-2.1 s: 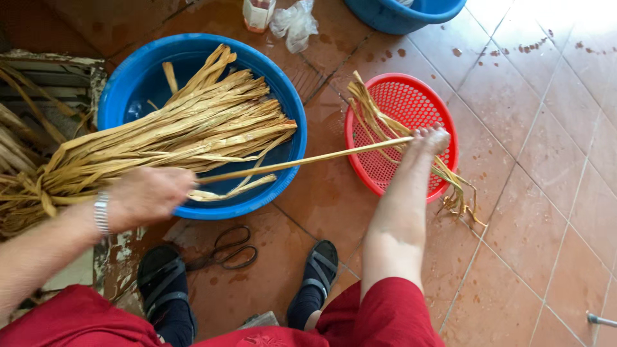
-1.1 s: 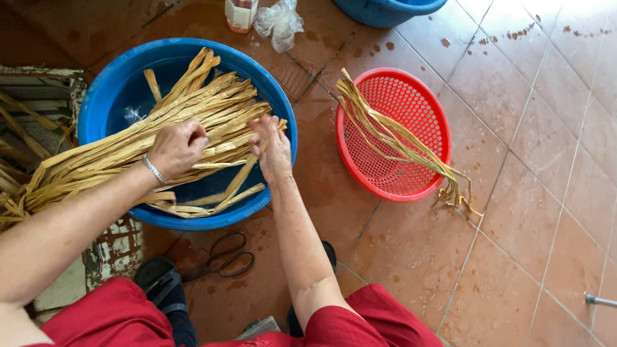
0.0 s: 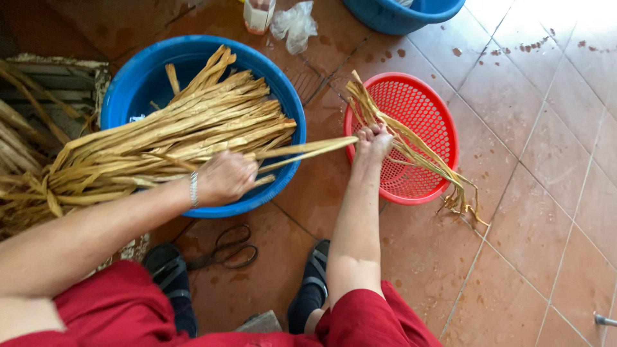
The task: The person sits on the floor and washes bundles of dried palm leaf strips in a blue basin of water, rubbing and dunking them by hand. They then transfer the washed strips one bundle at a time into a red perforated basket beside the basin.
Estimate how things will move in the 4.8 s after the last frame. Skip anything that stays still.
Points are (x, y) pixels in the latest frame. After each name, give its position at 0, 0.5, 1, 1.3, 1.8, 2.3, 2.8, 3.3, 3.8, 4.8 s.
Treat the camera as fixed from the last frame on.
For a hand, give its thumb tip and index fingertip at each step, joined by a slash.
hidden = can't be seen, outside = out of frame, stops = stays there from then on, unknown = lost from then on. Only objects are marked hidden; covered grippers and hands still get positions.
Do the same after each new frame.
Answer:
small bunch of palm leaf strips: (265, 162) (285, 162) (254, 169) (246, 179) (251, 175) (246, 176) (281, 160) (305, 159) (299, 198) (257, 185)
left hand: (256, 176)/(248, 176) (186, 192)/(178, 192) (193, 122)/(187, 117) (199, 115)/(197, 119) (252, 141)/(251, 138) (277, 143)/(270, 144) (255, 176)/(250, 174) (170, 183)/(163, 184) (196, 137)/(187, 134) (281, 116)/(275, 121)
right hand: (379, 122)/(379, 125) (439, 141)/(429, 141) (350, 104)/(343, 106) (282, 110)/(280, 113) (298, 108)/(288, 110) (307, 112)/(302, 115) (387, 124)/(382, 122) (455, 135)/(449, 134) (406, 86)/(394, 89) (296, 104)/(285, 104)

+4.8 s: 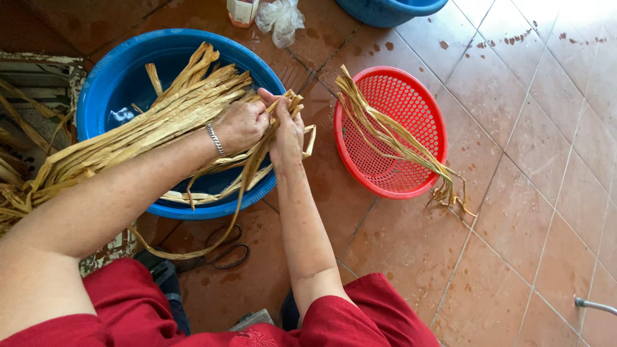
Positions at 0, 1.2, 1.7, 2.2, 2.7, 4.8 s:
small bunch of palm leaf strips: (246, 183) (329, 109) (370, 88) (306, 42) (190, 128) (373, 75)
left hand: (268, 112)/(263, 117) (265, 178)/(264, 83) (249, 144)/(235, 146) (120, 78)/(101, 48) (192, 148)/(191, 113) (229, 10)/(222, 10)
right hand: (284, 100)/(272, 100) outside/(473, 13) outside/(610, 22) (467, 7)/(426, 20) (239, 139)/(227, 115) (424, 106)/(425, 105)

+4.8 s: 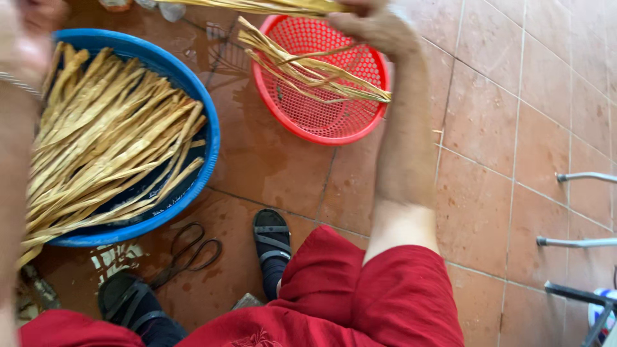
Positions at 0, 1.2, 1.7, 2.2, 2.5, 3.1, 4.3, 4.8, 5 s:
large tied bundle of palm leaf strips: (72, 145) (72, 145) (36, 177) outside (13, 165) (31, 162) stops
small bunch of palm leaf strips: (260, 5) (333, 81) (335, 78) (327, 74) (323, 82) stops
small bunch of palm leaf strips: hidden hidden hidden hidden hidden hidden (169, 85) (202, 88) (213, 92)
left hand: outside (29, 259)/outside (46, 228)/outside outside outside (100, 160)/(102, 159) (175, 92)/(173, 96) (195, 100)/(193, 106) (209, 101)/(206, 106)
right hand: (330, 23)/(334, 22) (337, 68)/(340, 50) (266, 76)/(262, 59) (249, 76)/(247, 64) (221, 105)/(215, 97) (177, 142)/(173, 135) (175, 77)/(157, 80) (200, 60)/(197, 59) (217, 47)/(219, 51)

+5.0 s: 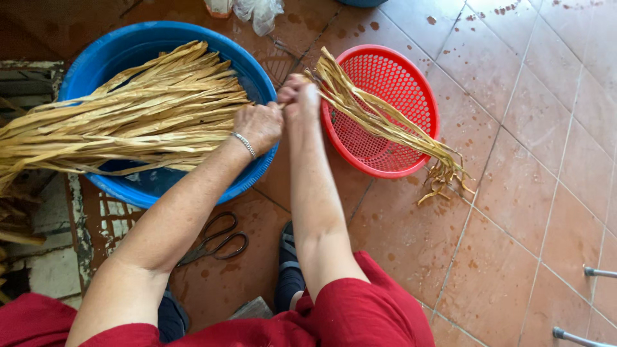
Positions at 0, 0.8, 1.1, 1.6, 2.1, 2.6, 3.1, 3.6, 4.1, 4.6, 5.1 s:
small bunch of palm leaf strips: (281, 106) (274, 139) (261, 144) (284, 129) (230, 161) (231, 171) (222, 175) (271, 147) (304, 149) (304, 141) (286, 152)
left hand: (277, 113)/(271, 117) (238, 152)/(236, 148) (170, 169)/(167, 166) (147, 123)/(148, 126) (198, 111)/(198, 112) (242, 106)/(239, 102) (276, 103)/(270, 106) (262, 149)/(254, 148) (158, 182)/(153, 181) (237, 141)/(238, 132) (238, 91)/(238, 94)
right hand: (295, 69)/(296, 73) (405, 76)/(392, 73) (426, 77)/(419, 75) (393, 46)/(387, 60) (308, 84)/(297, 84) (274, 80)/(267, 77) (296, 81)/(286, 82) (381, 98)/(378, 97) (460, 113)/(454, 113) (422, 64)/(409, 65) (306, 63)/(302, 67)

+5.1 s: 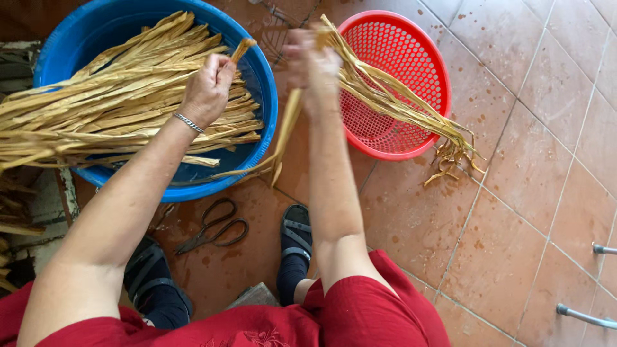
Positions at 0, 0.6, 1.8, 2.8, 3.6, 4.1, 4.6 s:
small bunch of palm leaf strips: (284, 135) (246, 137) (289, 124) (277, 106) (235, 127) (246, 98) (285, 108)
left hand: (230, 69)/(230, 72) (251, 63)/(248, 60) (141, 165)/(139, 161) (198, 127)/(194, 123) (228, 51)/(230, 70) (221, 97)/(221, 108) (164, 133)/(157, 143)
right hand: (303, 34)/(299, 39) (266, 45)/(252, 46) (431, 69)/(429, 69) (389, 4)/(376, 3) (230, 32)/(215, 36) (324, 34)/(315, 31) (429, 61)/(415, 51)

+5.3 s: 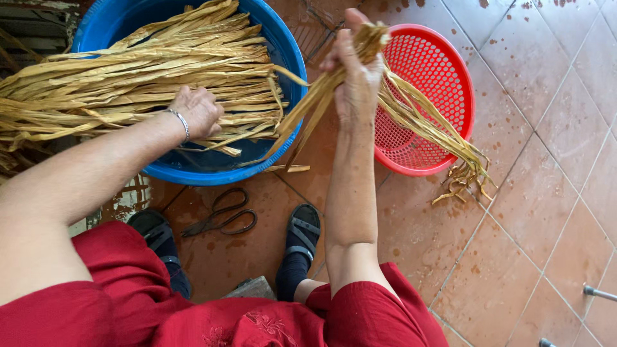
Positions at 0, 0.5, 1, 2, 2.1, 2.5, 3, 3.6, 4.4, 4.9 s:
small bunch of palm leaf strips: (299, 116) (298, 119) (266, 109) (324, 92) (332, 90) (305, 37) outside (214, 75) (221, 70) (246, 16)
left hand: (213, 123)/(212, 116) (210, 53)/(213, 59) (259, 51)/(262, 59) (187, 110)/(182, 111) (177, 110)/(176, 106) (308, 112)/outside (195, 50)/(201, 50) (201, 111)/(201, 79) (207, 102)/(205, 94) (250, 49)/(252, 37)
right hand: (347, 34)/(350, 20) (316, 34)/(316, 29) (268, 36)/(259, 31) (488, 60)/(480, 54) (511, 48)/(504, 44) outside outside (250, 122)/(245, 112) (255, 71)/(264, 65) (314, 73)/(329, 46)

